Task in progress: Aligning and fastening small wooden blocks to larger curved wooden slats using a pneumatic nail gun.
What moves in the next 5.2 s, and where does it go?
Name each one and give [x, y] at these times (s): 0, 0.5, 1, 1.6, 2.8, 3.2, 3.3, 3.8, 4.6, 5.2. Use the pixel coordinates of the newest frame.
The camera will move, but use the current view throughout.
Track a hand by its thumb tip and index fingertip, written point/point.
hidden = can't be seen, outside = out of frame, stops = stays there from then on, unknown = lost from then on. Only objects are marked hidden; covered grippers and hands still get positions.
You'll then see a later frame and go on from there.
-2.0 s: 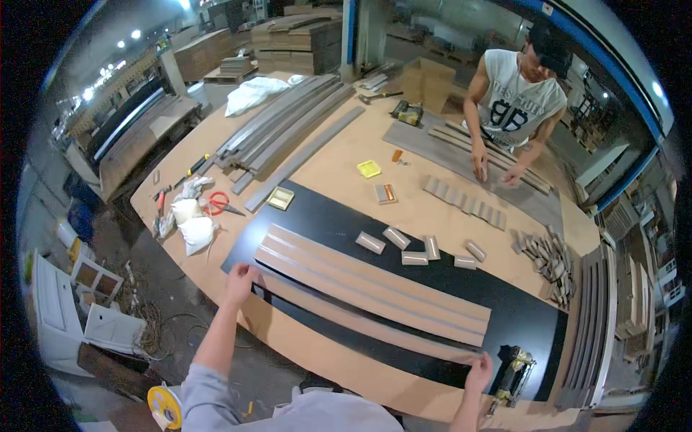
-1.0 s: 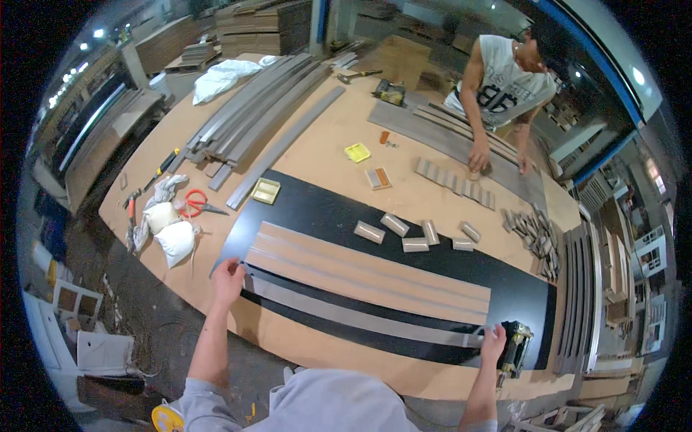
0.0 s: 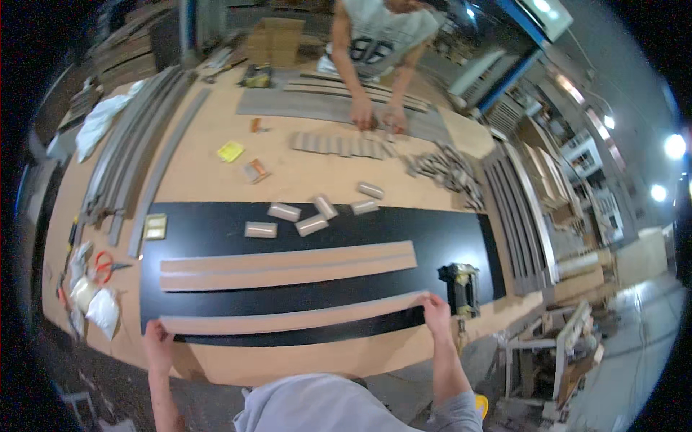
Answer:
long wooden slat with grey veneer: [297, 321] [296, 318] [296, 318] [296, 318] [296, 318] [296, 321] [295, 325] [288, 309] [402, 371] [471, 382]
long wooden slat with grey veneer: [290, 275] [300, 278] [299, 294] [296, 293] hidden hidden hidden hidden hidden hidden
long wooden slat with grey veneer: [289, 260] [289, 260] [289, 260] [291, 267] [286, 291] [294, 302] [293, 306] [283, 290] [400, 354] [475, 371]
left hand: [169, 339]/[164, 326] [167, 290]/[154, 274] [162, 296]/[157, 298] [162, 274]/[157, 274] [165, 298]/[163, 296] [165, 304]/[165, 302] [161, 307]/[163, 306] [148, 299]/[144, 288] [305, 295]/[295, 287] [480, 307]/[470, 300]
right hand: [425, 297]/[425, 294] [422, 267]/[426, 268] [416, 277]/[422, 276] [412, 257]/[417, 253] [419, 274]/[419, 267] [425, 284]/[426, 277] [419, 287]/[423, 281] [405, 281]/[403, 284] [495, 391]/[490, 388] [510, 430]/[507, 429]

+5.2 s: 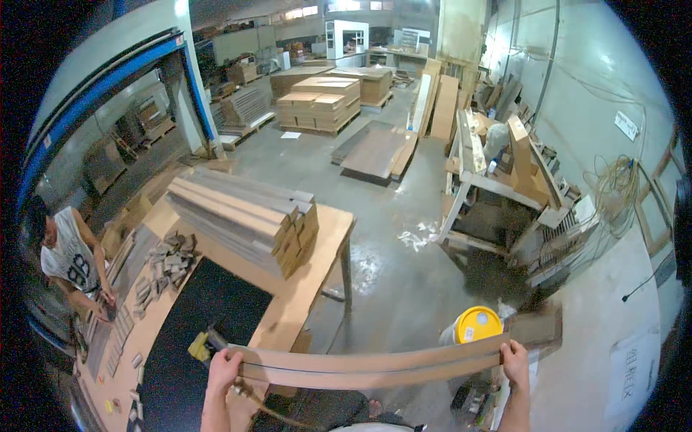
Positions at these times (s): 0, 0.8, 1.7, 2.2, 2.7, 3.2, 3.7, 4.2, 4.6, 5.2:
long wooden slat with grey veneer: [370, 380] [360, 285] [327, 196] [254, 181] [245, 197] [240, 193] [246, 189] stops
long wooden slat with grey veneer: [369, 362] [350, 263] [311, 192] [244, 182] [233, 203] [230, 201] [239, 200] stops
long wooden slat with grey veneer: [244, 195] [244, 195] [244, 195] [244, 195] [244, 195] [244, 195] [222, 200] [218, 199] [219, 202] [235, 209]
left hand: [238, 355]/[235, 354] [221, 321]/[215, 326] [358, 319]/[359, 335] [345, 210]/[356, 233] [342, 231]/[346, 252] [322, 221]/[325, 248] [324, 239]/[329, 255] [335, 241]/[339, 248] [332, 247]/[338, 244] [313, 228]/[312, 258]
right hand: [507, 346]/[505, 346] [442, 219]/[440, 221] [296, 127]/[297, 132] [208, 158]/[210, 164] [187, 179]/[190, 188] [181, 179]/[187, 196] [184, 183]/[184, 187] [179, 180]/[177, 180] [181, 180]/[177, 181] [172, 180]/[175, 196]

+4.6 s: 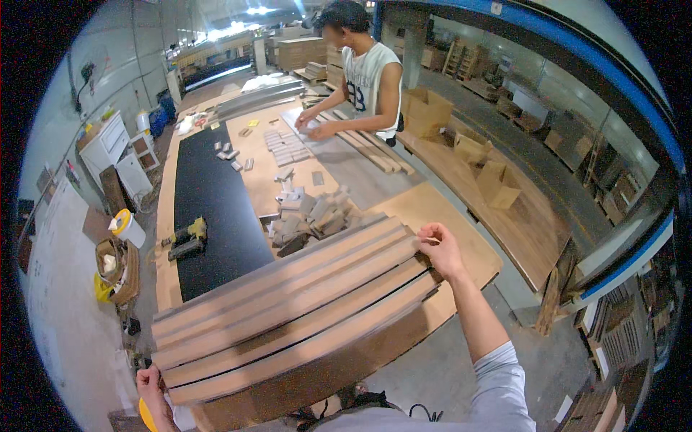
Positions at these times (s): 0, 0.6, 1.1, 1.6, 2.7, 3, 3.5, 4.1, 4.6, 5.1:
long wooden slat with grey veneer: [295, 306] [282, 326] [282, 326] [282, 326] [282, 326] [282, 326] [282, 326] hidden hidden hidden
left hand: [152, 367]/[153, 373] [150, 361]/[163, 351] [149, 344]/[162, 331] [158, 400]/[169, 391] [159, 415]/[163, 416] [139, 349]/[143, 347] [132, 287]/[135, 286] [140, 220]/[143, 222] [182, 179]/[189, 173] [189, 188]/[200, 179]
right hand: [418, 241]/[421, 233] [416, 221]/[407, 230] [420, 217]/[407, 225] [462, 256]/[452, 236] [177, 403]/[179, 402] [152, 361]/[156, 359] [136, 267]/[141, 265] [184, 224]/[194, 220] [185, 213]/[189, 212] [130, 236]/[133, 243]

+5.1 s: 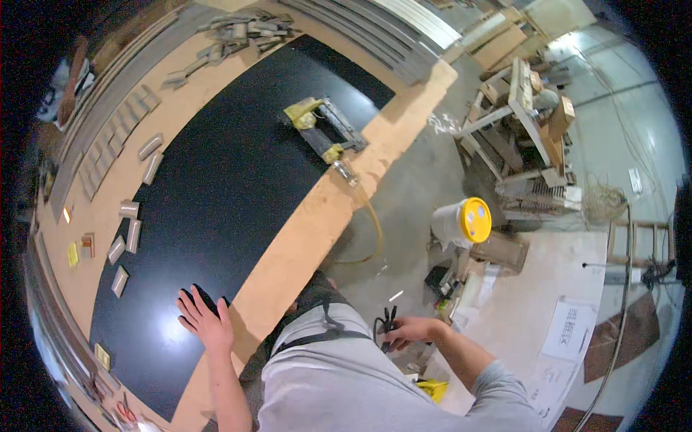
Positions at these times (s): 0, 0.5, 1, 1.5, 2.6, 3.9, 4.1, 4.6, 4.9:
left hand: [219, 301]/[191, 286] [218, 298]/[189, 283] [220, 301]/[191, 283] [221, 304]/[191, 283] [197, 251]/[176, 243] [126, 326]/[114, 322] [100, 355]/[87, 358] [92, 357]/[83, 362] [92, 361]/[88, 368]
right hand: [383, 334]/[380, 334] [386, 347]/[384, 347] [374, 355]/[376, 344] [397, 343]/[398, 320] [251, 40]/[260, 19] [238, 268]/[230, 240] [237, 269]/[228, 241] [248, 268]/[244, 233] [247, 266]/[241, 236]

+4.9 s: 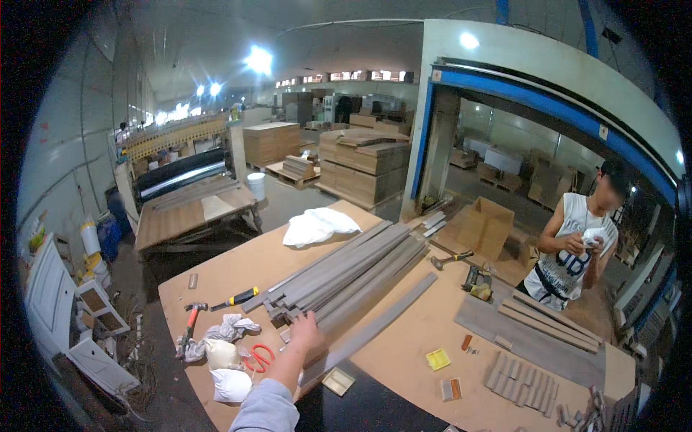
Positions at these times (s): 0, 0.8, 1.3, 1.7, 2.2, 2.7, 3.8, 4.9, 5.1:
bunch of three long wooden slats: [362, 281] [357, 292] [352, 309] [341, 377] [363, 387] [430, 412] outside outside outside
left hand: [317, 332]/[310, 317] [312, 338]/[305, 317] [292, 368]/[303, 357] outside outside outside outside outside outside
right hand: outside outside outside [356, 431]/[339, 431] outside outside outside outside outside

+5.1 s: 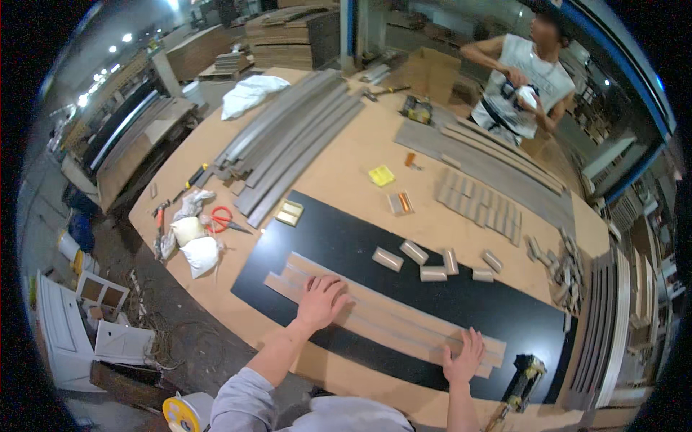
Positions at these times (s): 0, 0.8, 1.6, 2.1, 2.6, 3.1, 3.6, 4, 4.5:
bunch of three long wooden slats: [384, 321] [394, 315] [394, 315] [394, 315] [398, 319] [399, 323] [394, 324] [386, 331] [386, 331]
long wooden slat with grey veneer: [305, 160] [330, 144] [445, 377] [391, 351] [394, 356] [400, 357] [393, 360] stops
small wooden block: [482, 274] [482, 274] [482, 274] [482, 274] [482, 274] [482, 274] [482, 274] [477, 276] [475, 333]
left hand: [343, 297]/[339, 280] [275, 218]/[273, 222] [336, 373]/[337, 353] [309, 339]/[318, 319] [347, 326]/[350, 302] [375, 334]/[377, 310] [409, 325]/[415, 304] [439, 326]/[441, 311] [460, 324]/[458, 325]
right hand: [446, 349]/[464, 332] [441, 349]/[460, 334] [461, 373]/[453, 361] [437, 381]/[433, 381] [457, 361]/[477, 349] [479, 365]/[494, 354] [501, 329]/[512, 318] [477, 288]/[481, 272] [473, 344]/[484, 329]

